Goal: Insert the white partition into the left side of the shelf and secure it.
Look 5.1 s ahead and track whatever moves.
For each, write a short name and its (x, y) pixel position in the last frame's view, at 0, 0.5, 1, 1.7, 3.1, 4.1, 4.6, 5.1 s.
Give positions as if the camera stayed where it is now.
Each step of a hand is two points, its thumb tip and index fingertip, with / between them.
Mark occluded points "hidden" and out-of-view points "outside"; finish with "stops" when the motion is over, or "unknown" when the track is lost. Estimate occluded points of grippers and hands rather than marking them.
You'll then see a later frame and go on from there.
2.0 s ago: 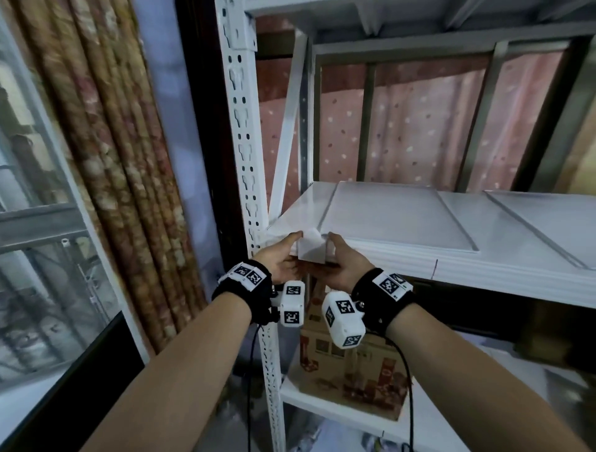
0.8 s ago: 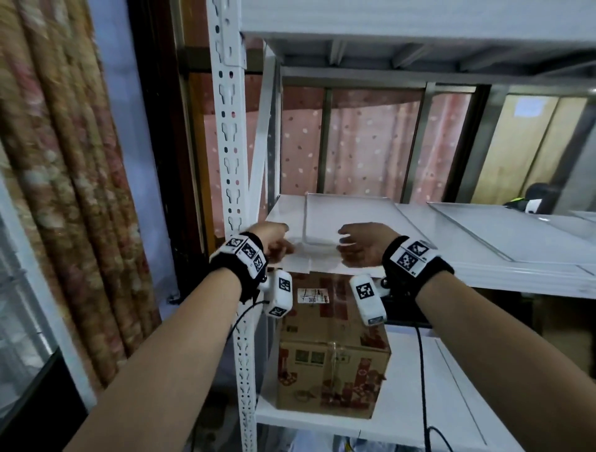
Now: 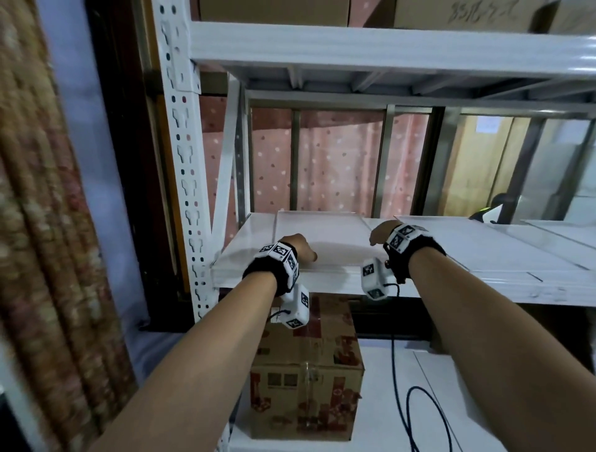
white partition panel: (332, 235) (330, 221) (290, 178) (265, 179) (273, 181) (270, 179) (265, 186) (265, 183)
left hand: (313, 259)/(301, 261) (309, 262)/(302, 238) (265, 223)/(264, 198) (261, 210)/(252, 172) (274, 216)/(261, 173) (271, 218)/(260, 171) (274, 227)/(256, 181) (272, 231)/(258, 187)
right hand: (382, 245)/(374, 230) (358, 228)/(377, 230) (273, 187)/(301, 151) (249, 154)/(260, 117) (265, 155)/(278, 102) (263, 153)/(274, 104) (258, 161)/(266, 109) (261, 165)/(268, 112)

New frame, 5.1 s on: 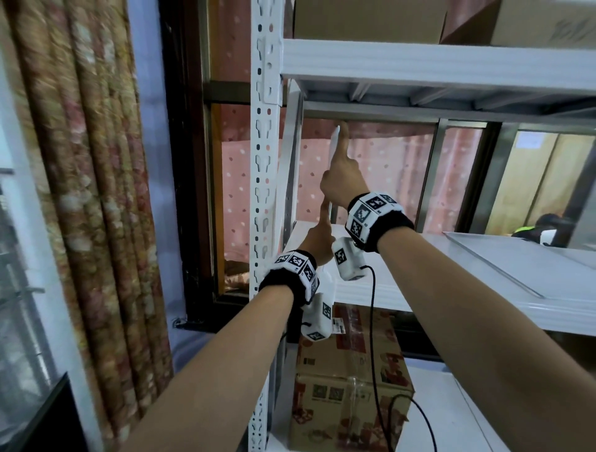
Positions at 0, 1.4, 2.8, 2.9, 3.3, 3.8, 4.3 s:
white partition panel: (331, 194) (331, 200) (377, 203) (402, 205) (454, 209) (454, 209) (448, 208)
white plastic partition clip: hidden (321, 288) (370, 295) (395, 298) (447, 304) (448, 304) (441, 303)
left hand: (337, 242)/(324, 198) (310, 261)/(304, 279) (370, 284)/(363, 293) (393, 287)/(387, 296) (449, 295)/(437, 300) (444, 292)/(430, 297) (442, 294)/(431, 301)
right hand: (334, 176)/(346, 125) (338, 255)/(338, 275) (375, 286)/(373, 296) (400, 287)/(396, 301) (454, 294)/(446, 307) (450, 291)/(447, 311) (440, 293)/(441, 308)

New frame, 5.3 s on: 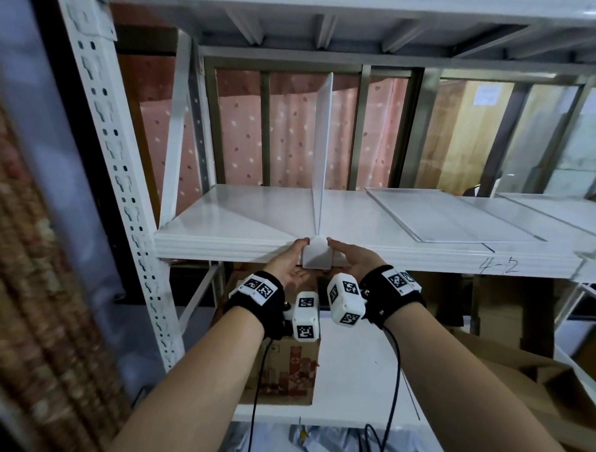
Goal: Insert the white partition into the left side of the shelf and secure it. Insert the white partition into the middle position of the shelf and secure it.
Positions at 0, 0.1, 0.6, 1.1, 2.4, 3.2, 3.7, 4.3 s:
white partition panel: (443, 215) (443, 215) (443, 215) (443, 215) (443, 215) (443, 215) (445, 201) (496, 178)
left hand: (316, 240)/(314, 256) (315, 241)/(313, 257) (316, 242)/(311, 257) (318, 240)/(314, 256) (451, 220)/(455, 224) (495, 244)/(473, 245) (487, 240)/(465, 215) (508, 222)/(525, 190)
right hand: (322, 241)/(325, 254) (320, 241)/(322, 255) (321, 241)/(324, 254) (324, 242)/(328, 254) (504, 238)/(506, 242) (513, 235)/(500, 221) (516, 211)/(516, 211) (578, 165)/outside

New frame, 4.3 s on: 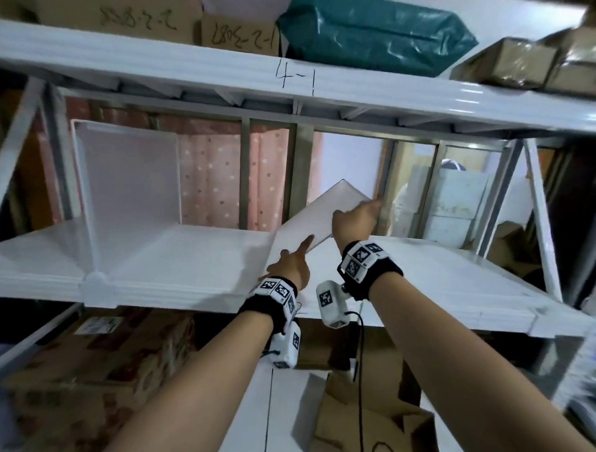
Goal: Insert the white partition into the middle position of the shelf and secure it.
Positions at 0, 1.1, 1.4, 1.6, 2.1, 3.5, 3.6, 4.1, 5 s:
white partition panel: (315, 222) (360, 207) (365, 213) (369, 211) (377, 212) (379, 211) (379, 213) (376, 212) (379, 218)
left hand: (299, 263)/(316, 234) (374, 268)/(366, 226) (378, 267)/(363, 230) (384, 264)/(372, 226) (393, 256)/(388, 215) (396, 263)/(388, 217) (394, 263)/(388, 218) (393, 267)/(381, 223) (399, 276)/(384, 234)
right hand: (344, 213)/(372, 199) (378, 205)/(385, 174) (379, 211)/(404, 169) (390, 210)/(412, 152) (399, 197)/(412, 137) (395, 198)/(410, 141) (391, 195)/(408, 142) (394, 198)/(404, 143) (392, 211)/(409, 152)

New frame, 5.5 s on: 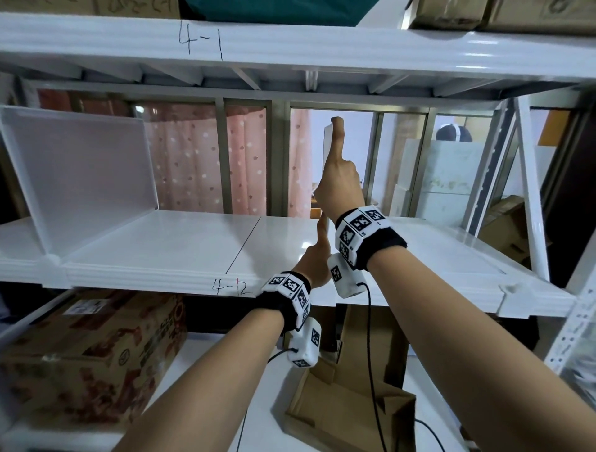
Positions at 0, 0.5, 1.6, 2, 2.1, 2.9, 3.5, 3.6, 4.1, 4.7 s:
white partition panel: (327, 196) (328, 187) (326, 195) (326, 195) (326, 195) (325, 194) (326, 196) (327, 194) (320, 194) (266, 190)
white plastic partition clip: (324, 294) (324, 294) (324, 294) (324, 294) (324, 294) (320, 290) (321, 290) (322, 289) (313, 290) (258, 285)
left hand: (334, 258)/(322, 244) (344, 223)/(319, 180) (296, 228)/(305, 216) (303, 278)/(306, 283) (309, 284)/(310, 297) (318, 278)/(314, 288) (321, 279)/(316, 289) (321, 279)/(315, 285) (312, 280)/(309, 284) (256, 275)/(256, 275)
right hand: (332, 187)/(341, 123) (327, 149)/(343, 107) (360, 177)/(348, 198) (347, 258)/(342, 269) (350, 271)/(343, 279) (314, 293)/(342, 276) (325, 284)/(325, 286) (326, 280)/(321, 286) (324, 282)/(317, 289) (266, 271)/(261, 286)

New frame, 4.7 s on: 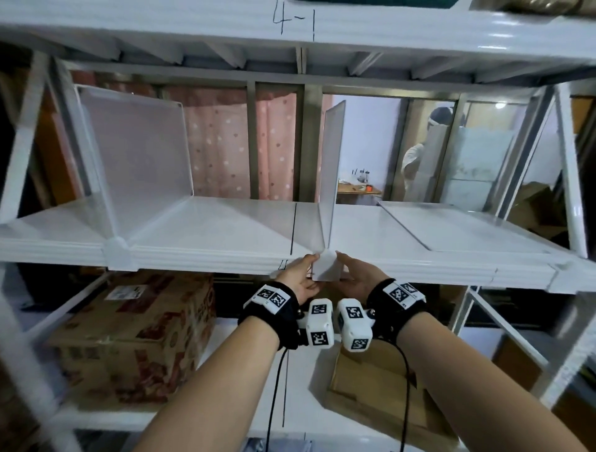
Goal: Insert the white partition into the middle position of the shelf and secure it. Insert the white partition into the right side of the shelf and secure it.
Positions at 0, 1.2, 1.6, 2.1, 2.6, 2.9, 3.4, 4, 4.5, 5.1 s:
white partition panel: (329, 173) (309, 171) stops
white partition panel: (453, 227) (453, 227) (453, 227) (453, 227) (453, 227) (453, 227) (453, 227) (453, 227) (453, 227) (475, 222)
white plastic partition clip: (326, 266) (302, 265) stops
left hand: (324, 256)/(319, 256) (299, 253)/(297, 259) (300, 256)/(298, 262) (300, 255)/(299, 261) (302, 253)/(299, 262) (301, 251)/(300, 262) (351, 284)/(355, 298) (452, 235)/(448, 240) (452, 250)/(441, 241) (512, 243)/(481, 238)
right hand: (334, 252)/(325, 267) (307, 250)/(310, 264) (307, 249)/(306, 262) (308, 252)/(302, 270) (309, 253)/(303, 263) (312, 255)/(312, 262) (364, 271)/(369, 277) (498, 228)/(504, 236) (509, 236)/(522, 242) (530, 227)/(527, 227)

